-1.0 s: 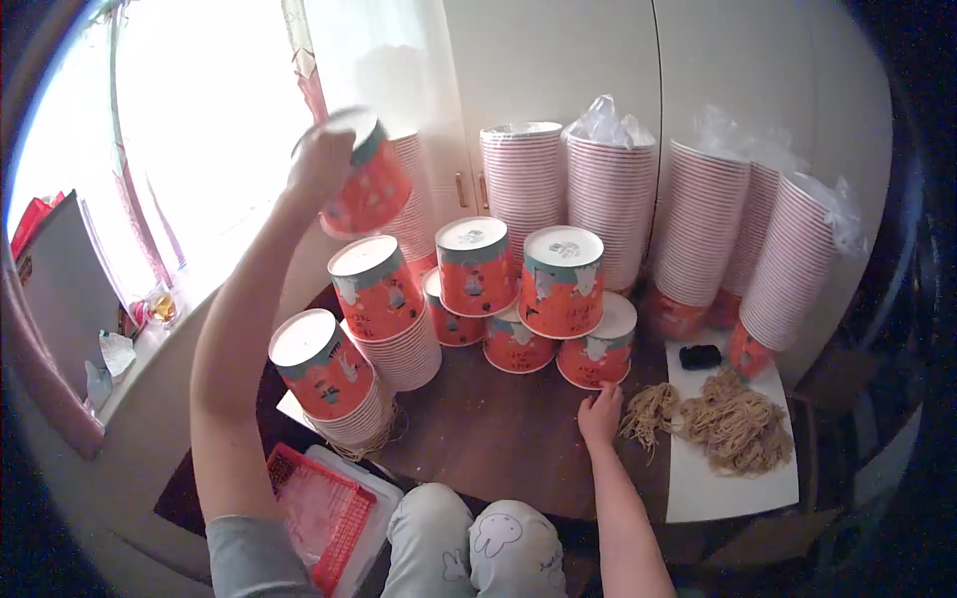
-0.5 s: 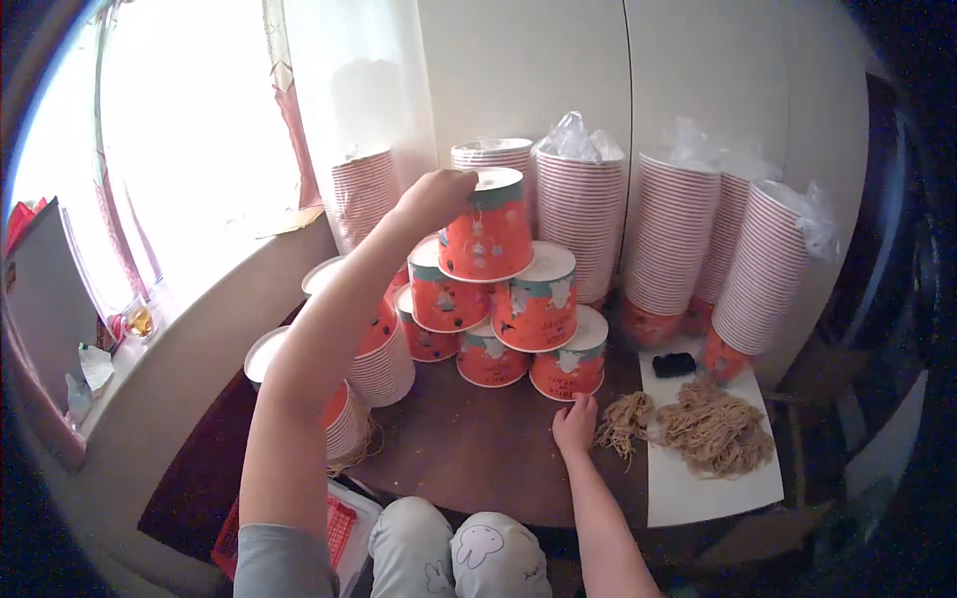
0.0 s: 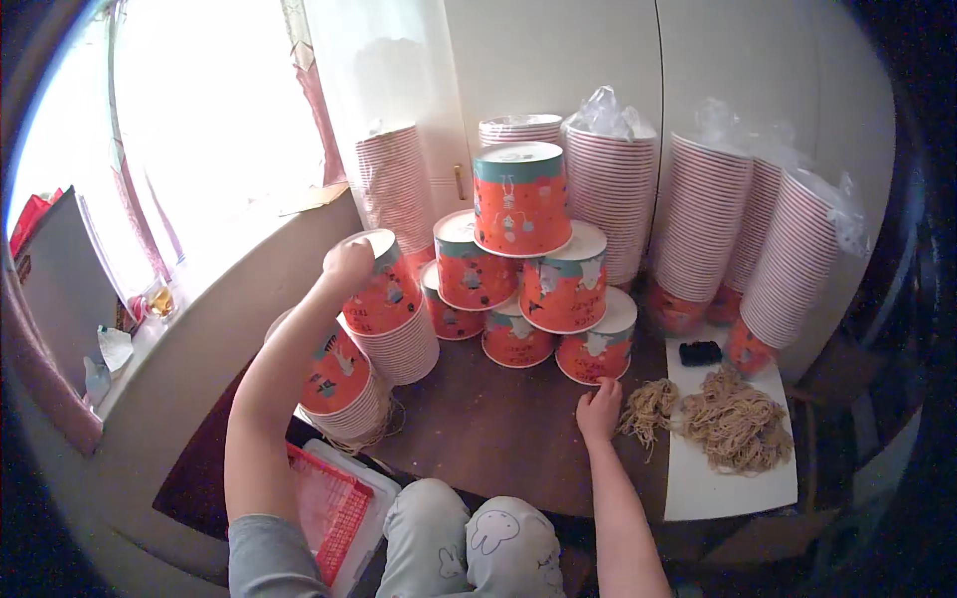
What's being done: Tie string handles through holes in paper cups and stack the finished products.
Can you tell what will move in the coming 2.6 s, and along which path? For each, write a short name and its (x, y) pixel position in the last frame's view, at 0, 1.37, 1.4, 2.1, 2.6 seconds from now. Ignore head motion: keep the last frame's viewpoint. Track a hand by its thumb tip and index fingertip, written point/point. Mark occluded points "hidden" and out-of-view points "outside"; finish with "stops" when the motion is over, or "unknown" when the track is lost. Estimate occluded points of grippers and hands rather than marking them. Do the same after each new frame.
orange and teal paper cup: (377, 281) (456, 375) (456, 373) (459, 373) hidden
orange and teal paper cup: hidden (374, 283) (374, 283) (372, 270) (524, 352)
left hand: (378, 285)/(361, 255) (440, 385)/(439, 374) (440, 383)/(440, 372) (361, 257)/(353, 242) (486, 383)/(504, 353)
right hand: (587, 394)/(603, 379) (588, 394)/(601, 379) (588, 394)/(601, 379) (592, 394)/(603, 380) (606, 388)/(613, 378)

